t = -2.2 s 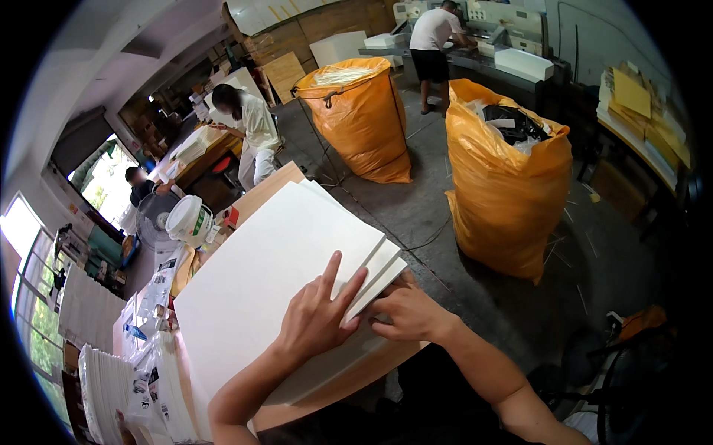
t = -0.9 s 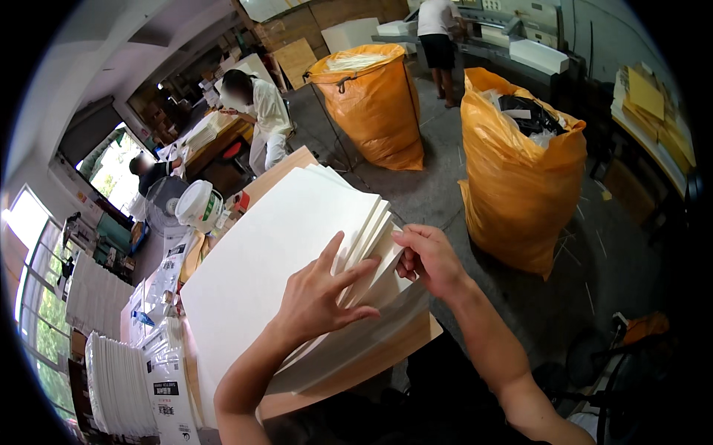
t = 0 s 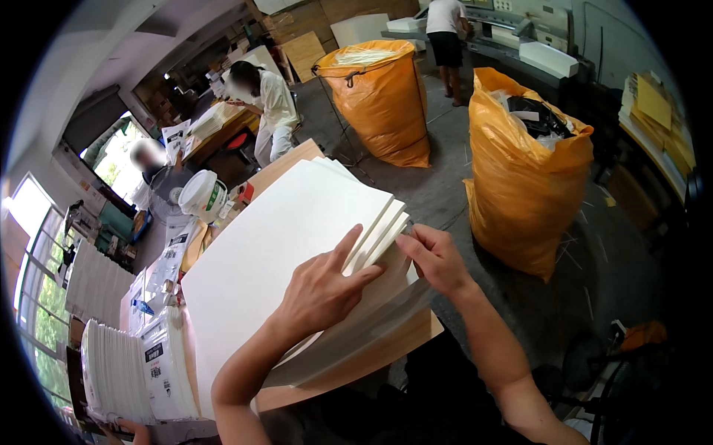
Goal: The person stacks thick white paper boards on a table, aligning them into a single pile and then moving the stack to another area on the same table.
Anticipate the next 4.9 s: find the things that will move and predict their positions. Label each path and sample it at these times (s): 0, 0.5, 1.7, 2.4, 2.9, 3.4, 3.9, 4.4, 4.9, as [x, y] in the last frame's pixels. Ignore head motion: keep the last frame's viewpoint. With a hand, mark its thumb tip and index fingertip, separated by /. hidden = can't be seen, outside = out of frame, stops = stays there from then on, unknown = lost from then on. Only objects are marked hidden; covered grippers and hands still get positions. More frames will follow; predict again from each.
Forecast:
fanned batch of white paper boards: [281, 256] [280, 255] [282, 254] [281, 255] [285, 260] [276, 270] [284, 299] [267, 322] [168, 392]
left hand: [353, 287]/[385, 267] [371, 301]/[377, 269] [369, 302]/[379, 270] [370, 300]/[380, 270] [373, 306]/[392, 271] [248, 371]/[231, 348] [301, 415]/[277, 412] [260, 396]/[255, 374] outside/[224, 436]
right hand: [401, 237]/[415, 258] [409, 229]/[417, 258] [409, 231]/[420, 256] [405, 229]/[414, 250] [382, 316]/[370, 298] [372, 323]/[373, 285] [382, 319]/[383, 281] [379, 325]/[384, 279] [214, 362]/[221, 351]

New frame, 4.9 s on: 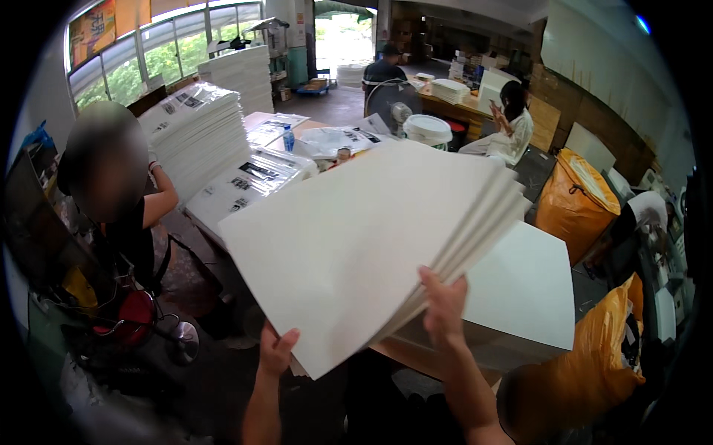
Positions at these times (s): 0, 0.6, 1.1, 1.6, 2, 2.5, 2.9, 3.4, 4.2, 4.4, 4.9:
fanned batch of white paper boards: [362, 239] [302, 296] [320, 252] [582, 293] stops
fanned batch of white paper boards: [515, 278] [515, 278] [515, 278] [515, 278] [545, 282] [540, 273] [535, 272] [541, 273] [540, 274] [542, 272] [530, 279]
left hand: [294, 332]/[290, 307] [267, 364]/[265, 353] [284, 299]/[292, 297] [507, 291]/[528, 279] [533, 315]/[539, 312] [534, 342]/[556, 310] [540, 318]/[565, 304] [539, 334]/[558, 319] [540, 327]/[559, 321] [539, 338]/[560, 324] [534, 346]/[562, 327]
right hand: [426, 266]/[431, 264] [340, 315]/[347, 316] [417, 388]/[414, 386] [570, 348]/[565, 358] [575, 335]/[569, 354] [591, 311]/[585, 331] [578, 312]/[572, 330] [591, 313]/[584, 332] [588, 311]/[582, 330] [589, 312]/[582, 329] [537, 358]/[537, 343]

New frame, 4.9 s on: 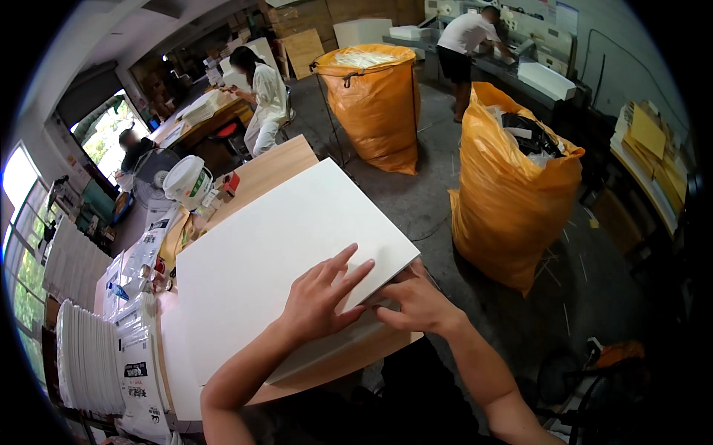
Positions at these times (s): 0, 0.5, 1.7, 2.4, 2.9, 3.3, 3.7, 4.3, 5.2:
fanned batch of white paper boards: [287, 258] [281, 262] [272, 260] [272, 259] [273, 260] [272, 259] [272, 259] [274, 258] [280, 259]
left hand: [363, 307]/[370, 266] [355, 289]/[355, 250] [357, 307]/[358, 262] [354, 299]/[356, 268] [344, 289]/[351, 262] [352, 300]/[354, 272] [337, 286]/[355, 264] [352, 300]/[361, 269] [358, 288]/[362, 247]
right hand: [381, 313]/[369, 296] [417, 261]/[430, 266] [391, 216]/[402, 249] [389, 221]/[401, 244] [381, 234]/[397, 256] [390, 223]/[400, 246] [383, 234]/[398, 256] [376, 295]/[379, 280] [408, 262]/[428, 266]

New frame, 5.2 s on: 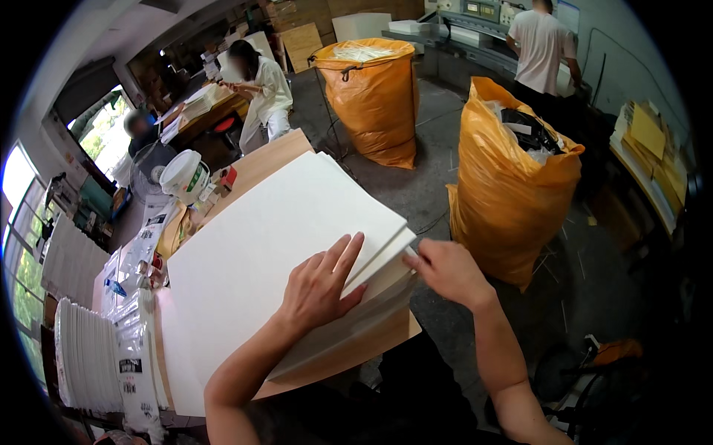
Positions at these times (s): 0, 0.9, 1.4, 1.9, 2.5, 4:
left hand: [355, 283]/[359, 241] [352, 297]/[361, 260] [348, 290]/[359, 263] [340, 286]/[357, 259] [342, 287]/[358, 260] [353, 295]/[368, 263]
right hand: [405, 257]/[426, 261] [394, 223]/[402, 248] [392, 219]/[400, 245] [386, 233]/[397, 255] [394, 228]/[400, 251] [380, 292]/[378, 279]

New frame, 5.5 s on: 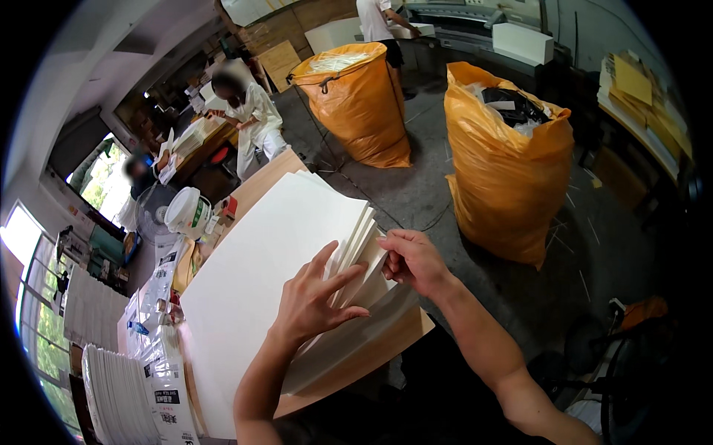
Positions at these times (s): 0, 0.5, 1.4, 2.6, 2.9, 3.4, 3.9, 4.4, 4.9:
left hand: [358, 305]/[362, 270] [358, 302]/[363, 269] [357, 301]/[363, 271] [352, 295]/[364, 267] [342, 288]/[364, 264] [355, 303]/[362, 270] [351, 297]/[361, 269] [351, 300]/[360, 268] [363, 307]/[372, 269]
right hand: [381, 236]/[392, 254] [381, 236]/[393, 256] [384, 235]/[392, 257] [382, 236]/[392, 261] [375, 239]/[387, 260] [390, 237]/[395, 257] [387, 263]/[406, 264] [393, 245]/[398, 242] [366, 322]/[358, 302]

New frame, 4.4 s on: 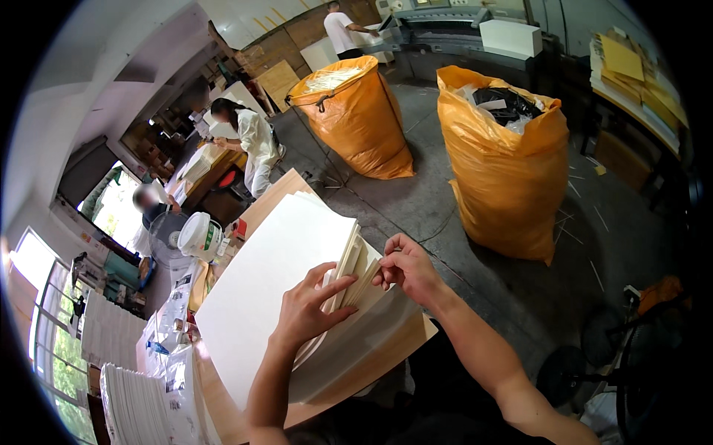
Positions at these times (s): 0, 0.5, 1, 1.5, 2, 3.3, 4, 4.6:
fanned batch of white paper boards: [276, 283] [272, 290] [255, 312] [274, 331] [283, 314] [238, 436] [230, 397] [230, 397]
left hand: [348, 309]/[353, 278] [359, 314]/[364, 279] [273, 382]/[253, 369] [317, 397]/[298, 401] [279, 392]/[274, 374] outside [327, 436]/[327, 436] outside
right hand: [383, 255]/[388, 252] [365, 328]/[357, 310] [365, 332]/[363, 295] [375, 312]/[372, 291] [395, 298]/[388, 272] [315, 418]/[319, 414] [496, 327]/[500, 330] [437, 335]/[443, 339]

